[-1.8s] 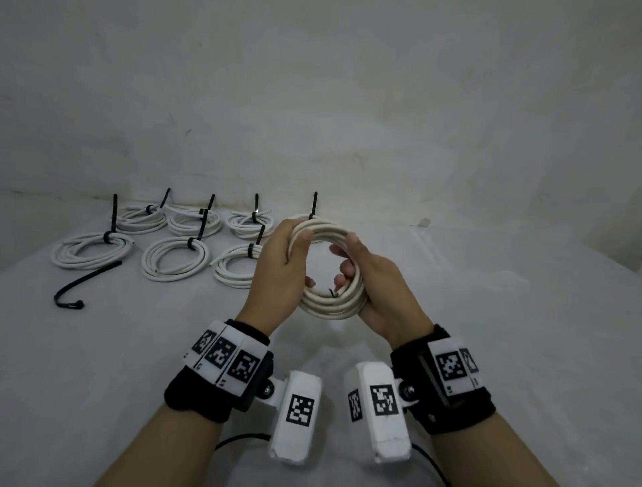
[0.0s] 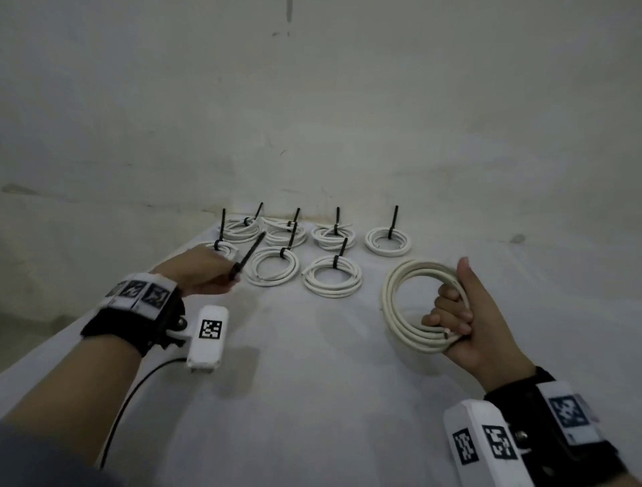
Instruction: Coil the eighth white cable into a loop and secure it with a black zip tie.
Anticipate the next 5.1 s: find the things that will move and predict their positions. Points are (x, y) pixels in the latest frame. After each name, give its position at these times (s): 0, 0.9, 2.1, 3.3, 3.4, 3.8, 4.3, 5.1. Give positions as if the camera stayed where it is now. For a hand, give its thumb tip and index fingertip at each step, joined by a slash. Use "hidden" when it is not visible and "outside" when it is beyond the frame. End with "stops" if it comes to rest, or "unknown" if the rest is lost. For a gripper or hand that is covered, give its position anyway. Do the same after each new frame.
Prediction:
coiled white cable: (425, 305) (443, 295) (435, 298) (419, 310) (420, 324) (431, 332) stops
black zip tie: (247, 256) (441, 298) (452, 256) (438, 258) (448, 269) (459, 271) (454, 285) (453, 289)
left hand: (241, 274)/(243, 274) (417, 313)/(424, 322) (435, 275)/(427, 264) (436, 271)/(410, 266) (442, 285)/(421, 276) (447, 284)/(429, 287) (433, 268)/(435, 288) (435, 272)/(436, 291)
right hand: (467, 256)/(458, 295) (486, 251)/(464, 290) (482, 249)/(456, 291) (441, 262)/(406, 292) (432, 277)/(417, 285) (445, 273)/(458, 265) (440, 279)/(446, 276) (439, 282)/(445, 276)

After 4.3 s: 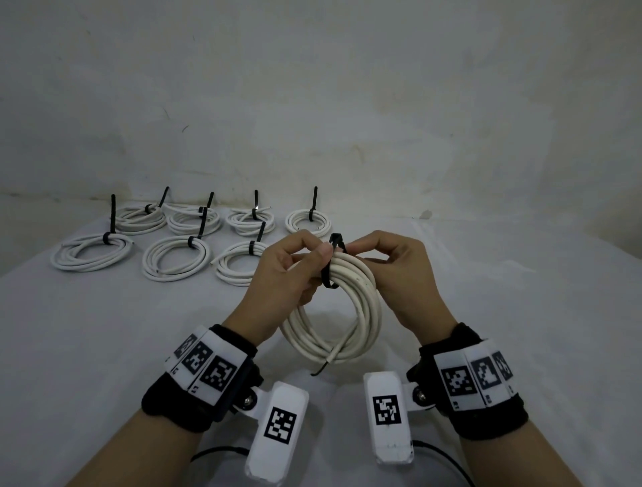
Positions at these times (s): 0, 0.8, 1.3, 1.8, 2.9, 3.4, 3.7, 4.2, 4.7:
coiled white cable: (331, 306) (332, 311) (329, 323) (319, 318) (326, 326) (328, 321) (323, 284) (336, 274) (323, 261)
black zip tie: (331, 260) (331, 264) (331, 271) (325, 276) (344, 269) (343, 261) (306, 226) (339, 222) (324, 238)
left hand: (328, 245)/(329, 265) (331, 249)/(330, 268) (342, 262)/(327, 282) (331, 260)/(319, 280) (343, 277)/(339, 274) (340, 268)/(333, 274) (310, 240)/(305, 233) (309, 257)/(319, 244) (310, 248)/(306, 235)
right hand: (340, 256)/(345, 252) (338, 259)/(342, 252) (340, 260)/(341, 251) (344, 253)/(339, 247) (352, 240)/(357, 249) (347, 239)/(350, 245) (328, 262)/(324, 241) (354, 246)/(347, 241) (369, 286)/(360, 286)

